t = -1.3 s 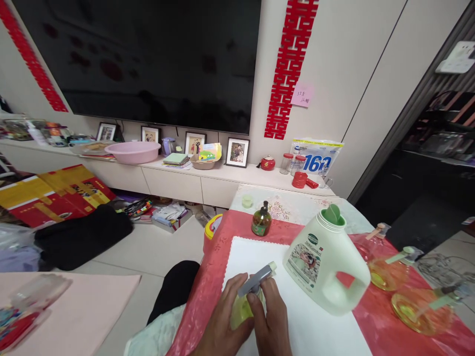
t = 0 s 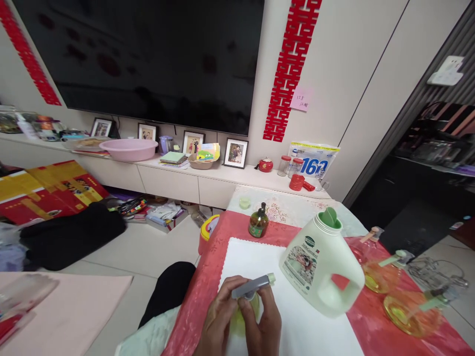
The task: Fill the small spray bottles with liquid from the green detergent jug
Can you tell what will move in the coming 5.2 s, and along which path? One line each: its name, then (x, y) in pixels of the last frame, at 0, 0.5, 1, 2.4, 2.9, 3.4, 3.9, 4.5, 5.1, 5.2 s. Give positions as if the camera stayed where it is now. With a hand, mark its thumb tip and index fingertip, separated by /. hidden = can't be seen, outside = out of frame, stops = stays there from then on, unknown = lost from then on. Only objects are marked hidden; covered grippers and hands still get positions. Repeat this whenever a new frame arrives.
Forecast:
left hand: (234, 296)/(243, 285) (254, 296)/(247, 288) (257, 297)/(248, 290) (246, 292)/(255, 275) (246, 291)/(250, 283) (257, 307)/(251, 284) (254, 300)/(256, 280) unknown
right hand: (246, 295)/(246, 291) (244, 295)/(247, 290) (247, 298)/(247, 294) (252, 302)/(253, 289) (251, 301)/(252, 288) (247, 303)/(255, 292) (254, 303)/(250, 286) (253, 299)/(249, 289) (250, 302)/(254, 294) (250, 302)/(255, 293)

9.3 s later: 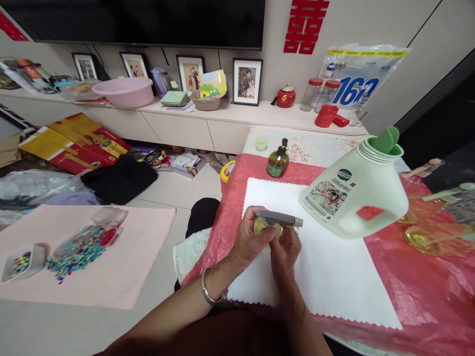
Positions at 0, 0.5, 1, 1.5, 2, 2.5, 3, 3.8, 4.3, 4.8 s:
yellow spray bottle with grey trigger head: (269, 227) (268, 228) (268, 227) (268, 228) (266, 228) (267, 227) (268, 227) (266, 228) (281, 233) (293, 244)
left hand: (277, 229)/(266, 216) (277, 228)/(266, 218) (281, 230)/(266, 215) (277, 227)/(266, 219) (274, 226)/(266, 216) (276, 228)/(266, 217) (275, 228)/(270, 220) (272, 224)/(264, 214) (273, 232)/(269, 216) (298, 272)/(281, 220)
right hand: (271, 228)/(273, 221) (272, 230)/(269, 219) (271, 229)/(272, 224) (274, 230)/(269, 217) (274, 228)/(268, 224) (271, 228)/(273, 224) (272, 228)/(270, 224) (261, 232)/(266, 217) (270, 236)/(274, 220) (288, 258)/(305, 227)

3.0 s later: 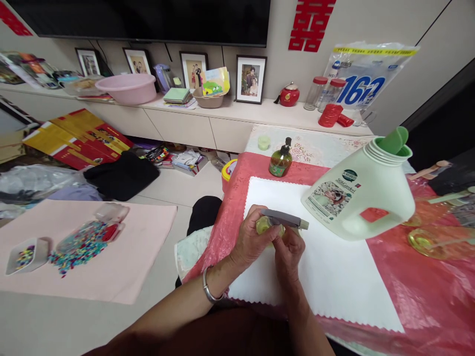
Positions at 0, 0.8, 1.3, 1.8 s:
yellow spray bottle with grey trigger head: (270, 226) (269, 228) (283, 233) (296, 244)
left hand: (277, 227)/(273, 219) (275, 224)/(266, 213) (275, 231)/(271, 215) (300, 272)/(283, 220)
right hand: (274, 228)/(272, 224) (263, 232)/(269, 217) (273, 236)/(277, 219) (290, 258)/(308, 227)

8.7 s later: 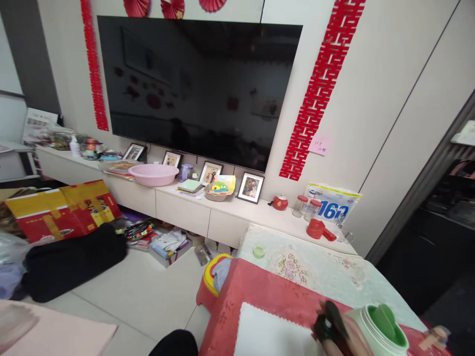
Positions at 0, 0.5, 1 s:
dark green pump bottle: (330, 334) outside outside
black pump cap: hidden (266, 336) (266, 347)
left hand: (250, 259)/(246, 239) (250, 268)/(249, 248) outside

